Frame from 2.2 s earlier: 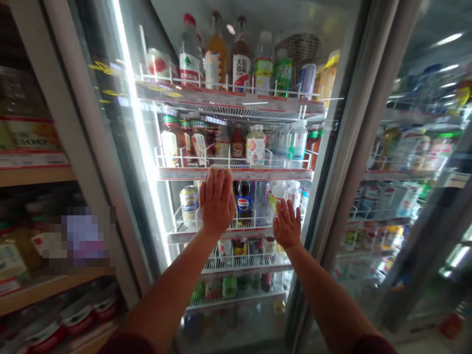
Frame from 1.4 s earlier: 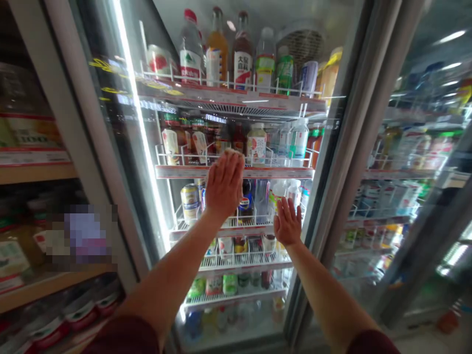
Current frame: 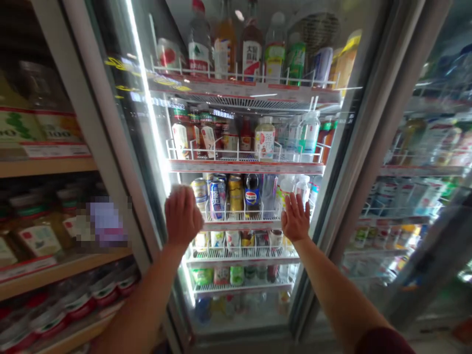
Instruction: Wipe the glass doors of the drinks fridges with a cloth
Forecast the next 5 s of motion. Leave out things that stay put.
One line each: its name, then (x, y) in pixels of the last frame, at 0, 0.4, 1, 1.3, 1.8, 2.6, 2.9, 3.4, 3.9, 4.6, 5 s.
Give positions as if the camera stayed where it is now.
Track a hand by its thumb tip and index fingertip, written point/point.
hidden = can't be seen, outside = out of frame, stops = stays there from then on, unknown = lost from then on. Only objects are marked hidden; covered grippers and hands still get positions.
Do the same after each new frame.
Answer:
small beige cleaning cloth: (180, 192) (171, 116) (265, 118) (288, 142) (239, 174) (184, 181) (159, 188) (213, 170) (269, 182) (247, 180) (231, 162)
left hand: (198, 212)/(192, 193) (199, 142)/(188, 116) (263, 146)/(276, 120) (272, 150)/(292, 133) (225, 180)/(244, 169) (201, 202)/(200, 185) (187, 211)/(178, 194) (231, 197)/(230, 179) (267, 200)/(266, 182) (196, 193)/(188, 176) (196, 194)/(187, 176)
right hand: (284, 212)/(285, 196) (284, 208)/(287, 193) (305, 168)/(314, 148) (306, 169)/(314, 149) (306, 171)/(313, 150) (308, 171)/(314, 149) (309, 171)/(314, 149) (309, 170)/(313, 149) (276, 201)/(279, 178) (257, 188)/(249, 172) (251, 169)/(230, 153)

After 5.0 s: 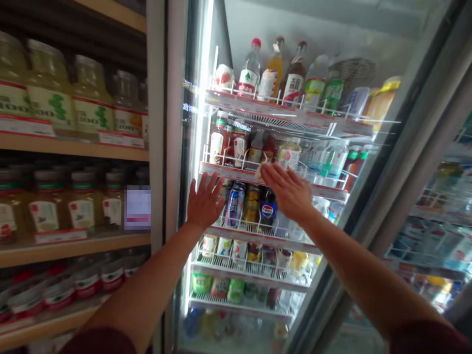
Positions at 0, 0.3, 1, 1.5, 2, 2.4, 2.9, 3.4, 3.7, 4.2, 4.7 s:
small beige cleaning cloth: (264, 173) (286, 155) (273, 146) (288, 164) (347, 159) (333, 134) (319, 108) (332, 93) (260, 157) (296, 123) (313, 152)
right hand: (281, 183)/(266, 164) (287, 173)/(282, 154) (284, 167)/(272, 149) (297, 189)/(285, 173) (334, 185)/(334, 166) (324, 160)/(321, 140) (305, 141)/(301, 117) (315, 126)/(315, 102) (275, 162)/(260, 152) (298, 148)/(295, 129) (304, 181)/(299, 161)

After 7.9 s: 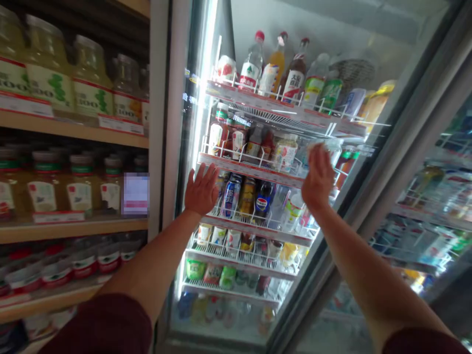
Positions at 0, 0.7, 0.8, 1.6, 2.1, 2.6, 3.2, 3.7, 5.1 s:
small beige cleaning cloth: (315, 151) (271, 207) (311, 172) (253, 244) (237, 239) (223, 254) (273, 241) (316, 226) (254, 230)
left hand: (217, 186)/(219, 168) (218, 187)/(219, 168) (219, 186)/(219, 167) (212, 212)/(208, 194) stops
right hand: (308, 176)/(306, 157) (289, 213)/(273, 205) (307, 196)/(305, 179) (270, 245)/(254, 238) (253, 244)/(238, 235) (236, 257)/(222, 250) (286, 250)/(276, 238) (306, 239)/(315, 225) (270, 239)/(263, 225)

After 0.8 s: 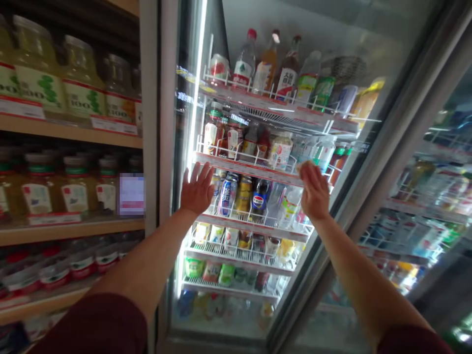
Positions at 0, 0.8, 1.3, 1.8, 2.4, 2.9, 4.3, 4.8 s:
small beige cleaning cloth: (304, 169) (249, 241) (233, 237) (219, 252) (268, 238) (310, 222) (250, 227) (230, 235)
left hand: (214, 185)/(214, 166) (207, 211)/(203, 193) stops
right hand: (300, 193)/(298, 176) (265, 241)/(250, 235) (248, 241)/(234, 232) (233, 254)/(218, 248) (282, 246)/(272, 234) (301, 234)/(309, 221) (265, 236)/(258, 223) (248, 239)/(234, 230)

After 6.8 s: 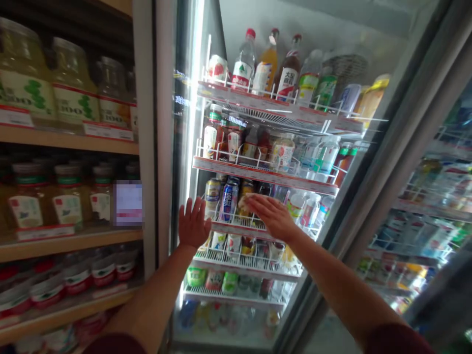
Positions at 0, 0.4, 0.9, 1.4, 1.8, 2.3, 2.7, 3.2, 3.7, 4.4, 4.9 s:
small beige cleaning cloth: (247, 203) (268, 200) (286, 220) (280, 231) (280, 184) (257, 176) (287, 158) (299, 158) (289, 148) (265, 119) (251, 207)
left hand: (208, 218)/(204, 200) (209, 219)/(204, 200) (209, 218)/(204, 200) (209, 218)/(205, 200) (209, 218)/(205, 201) (208, 219)/(204, 201) (208, 219)/(204, 202) (210, 211)/(208, 194) (223, 197)/(223, 178) (222, 196)/(222, 178) (251, 206)/(241, 185)
right hand: (268, 208)/(251, 198) (287, 210)/(275, 198) (301, 225)/(293, 214) (298, 233)/(287, 224) (282, 207)/(276, 191) (263, 199)/(254, 182) (282, 184)/(278, 166) (293, 186)/(288, 167) (295, 171)/(291, 152) (269, 145)/(262, 125) (284, 212)/(284, 194)

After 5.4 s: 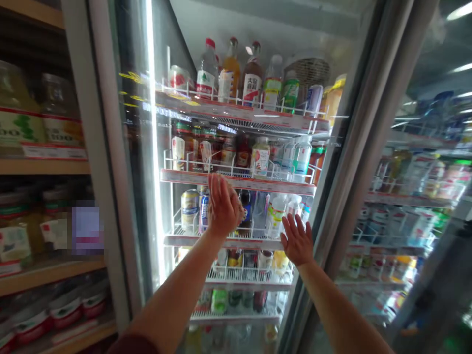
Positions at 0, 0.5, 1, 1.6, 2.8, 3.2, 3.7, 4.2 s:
small beige cleaning cloth: (230, 201) (186, 177) (145, 169) (196, 130) (229, 183) (237, 220) (246, 232) (249, 217)
left hand: (235, 200)/(226, 182) (203, 198)/(198, 178) (181, 194)/(167, 171) (214, 169)/(217, 145) (215, 200)/(233, 192) (223, 225)/(242, 221) (237, 238)/(256, 233) (239, 223)/(256, 214)

